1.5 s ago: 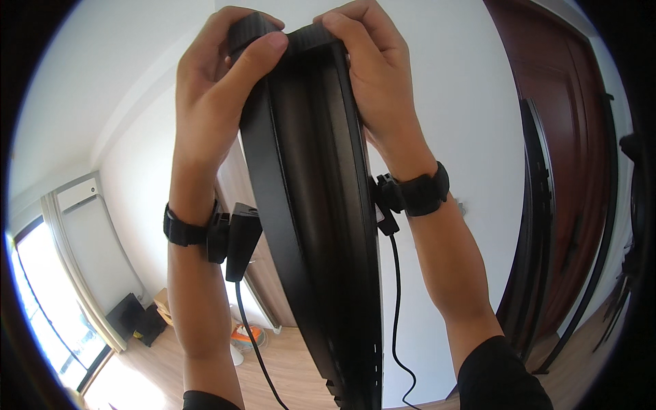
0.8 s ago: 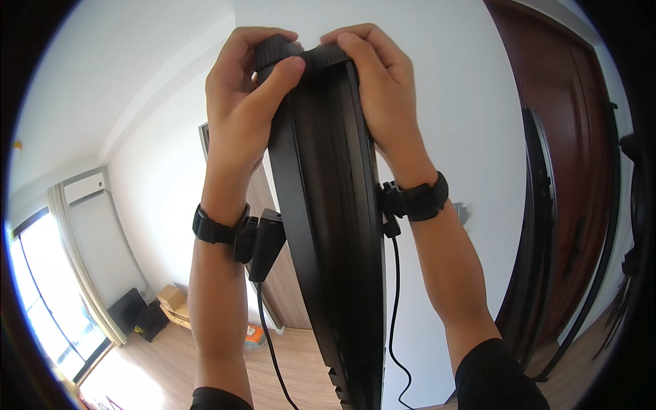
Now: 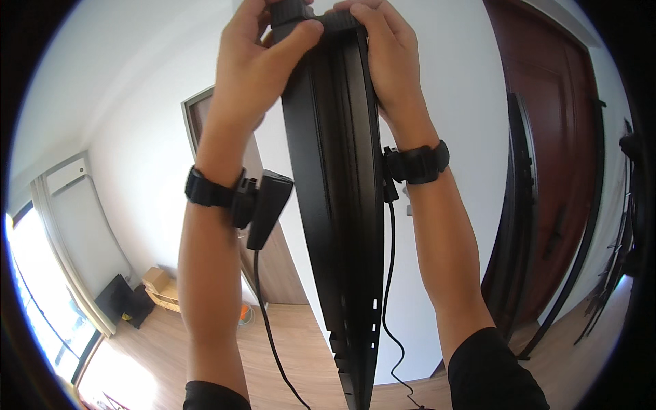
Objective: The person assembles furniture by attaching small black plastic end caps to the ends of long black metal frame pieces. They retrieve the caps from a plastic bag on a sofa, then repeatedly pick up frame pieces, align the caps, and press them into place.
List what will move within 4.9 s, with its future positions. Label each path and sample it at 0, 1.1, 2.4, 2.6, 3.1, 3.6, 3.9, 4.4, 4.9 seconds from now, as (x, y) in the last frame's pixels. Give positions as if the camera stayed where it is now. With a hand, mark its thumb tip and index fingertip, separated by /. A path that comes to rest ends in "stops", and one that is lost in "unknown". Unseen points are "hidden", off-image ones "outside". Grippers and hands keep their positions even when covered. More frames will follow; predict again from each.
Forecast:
long black metal frame piece: (336, 195) (335, 250) (327, 287) (334, 290) (352, 297) (356, 312) (333, 315) (317, 280) (302, 276)
left hand: (312, 27)/(301, 6) (369, 277)/(320, 209) (370, 327)/(312, 274) (371, 326)/(314, 271) (367, 327)/(329, 272) (376, 331)/(355, 297) (348, 336)/(338, 303) (347, 310)/(303, 289) (334, 312)/(287, 292)
right hand: (356, 5)/(334, 7) (336, 48)/(318, 40) (280, 35)/(300, 4) (329, 42)/(347, 23) (369, 278)/(358, 260) (368, 313)/(358, 306) (420, 320)/(408, 317) (436, 353)/(431, 355) (429, 356)/(425, 357)

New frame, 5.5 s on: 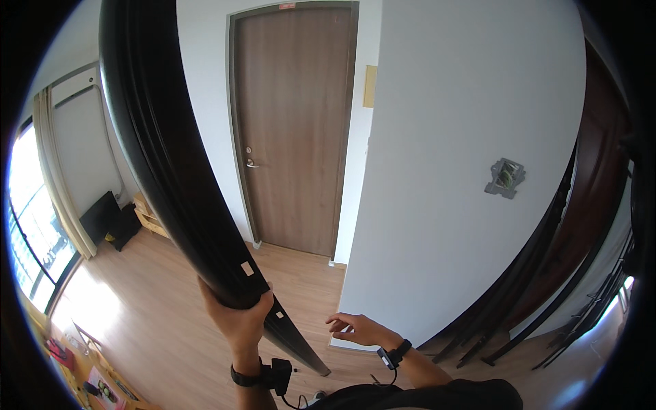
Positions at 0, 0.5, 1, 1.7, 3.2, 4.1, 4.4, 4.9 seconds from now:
long black metal frame piece: (210, 241) (287, 158) (316, 132) (348, 141) (329, 203) hidden hidden hidden
left hand: (268, 286)/(217, 258) (295, 195)/(264, 166) (320, 153)/(300, 136) (351, 144)/(339, 129) (313, 225)/(313, 219) (365, 409)/outside outside unknown
right hand: (335, 335)/(330, 323) (366, 326)/(366, 325) (367, 317)/(367, 319) (336, 338)/(337, 339) outside outside outside outside

